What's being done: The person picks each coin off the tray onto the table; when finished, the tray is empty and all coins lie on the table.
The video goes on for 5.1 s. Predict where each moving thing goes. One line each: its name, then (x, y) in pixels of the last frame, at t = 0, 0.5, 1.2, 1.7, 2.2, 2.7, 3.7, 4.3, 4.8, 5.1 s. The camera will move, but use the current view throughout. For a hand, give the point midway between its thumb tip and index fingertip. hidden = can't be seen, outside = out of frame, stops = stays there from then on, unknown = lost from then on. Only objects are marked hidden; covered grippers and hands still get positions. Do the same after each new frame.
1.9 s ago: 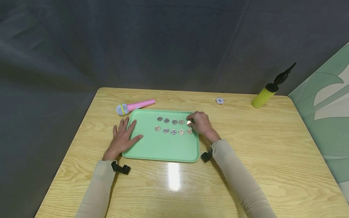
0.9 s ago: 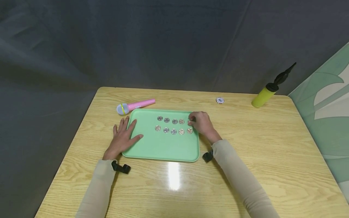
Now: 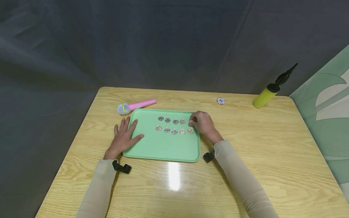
silver coin: (191, 122) (192, 121) (195, 120) (200, 119) (207, 121) (210, 122) (207, 122) stops
right hand: (193, 123) (195, 120) (201, 117) (206, 117) (213, 119) (215, 120) (213, 120) stops

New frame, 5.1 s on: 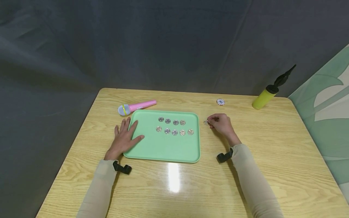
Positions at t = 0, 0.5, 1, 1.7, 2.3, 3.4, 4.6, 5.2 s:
silver coin: (183, 123) (183, 123) (183, 123) (183, 123) (183, 123) (183, 122) (186, 122) (192, 121)
right hand: (212, 120) (210, 117) (200, 117) (188, 119) (185, 121) (184, 123) (191, 120) (198, 119)

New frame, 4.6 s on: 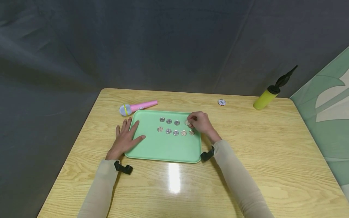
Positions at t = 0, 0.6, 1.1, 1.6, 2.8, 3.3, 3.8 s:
silver coin: (187, 122) (193, 122) (200, 121) (208, 120) (217, 123) stops
right hand: (192, 120) (199, 119) (206, 119) (214, 118) (223, 121) stops

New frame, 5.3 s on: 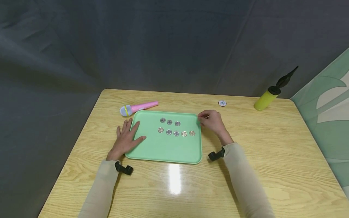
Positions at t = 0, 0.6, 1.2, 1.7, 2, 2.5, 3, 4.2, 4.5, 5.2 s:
silver coin: (177, 124) (177, 124) (177, 124) (177, 124) (177, 124) (177, 123) (178, 123) (179, 123) (180, 123) (187, 123)
right hand: (202, 117) (190, 119) (184, 121) (181, 122) (179, 122) (179, 123) (179, 123) (183, 121) (185, 121) (192, 120)

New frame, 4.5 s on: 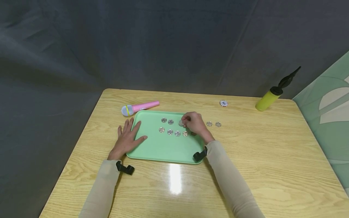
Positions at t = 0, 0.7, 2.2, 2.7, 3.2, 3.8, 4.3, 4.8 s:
silver coin: (182, 123) (188, 123) (213, 121) (223, 121) (226, 124) stops
right hand: (187, 121) (194, 120) (220, 118) (229, 120) (233, 122) stops

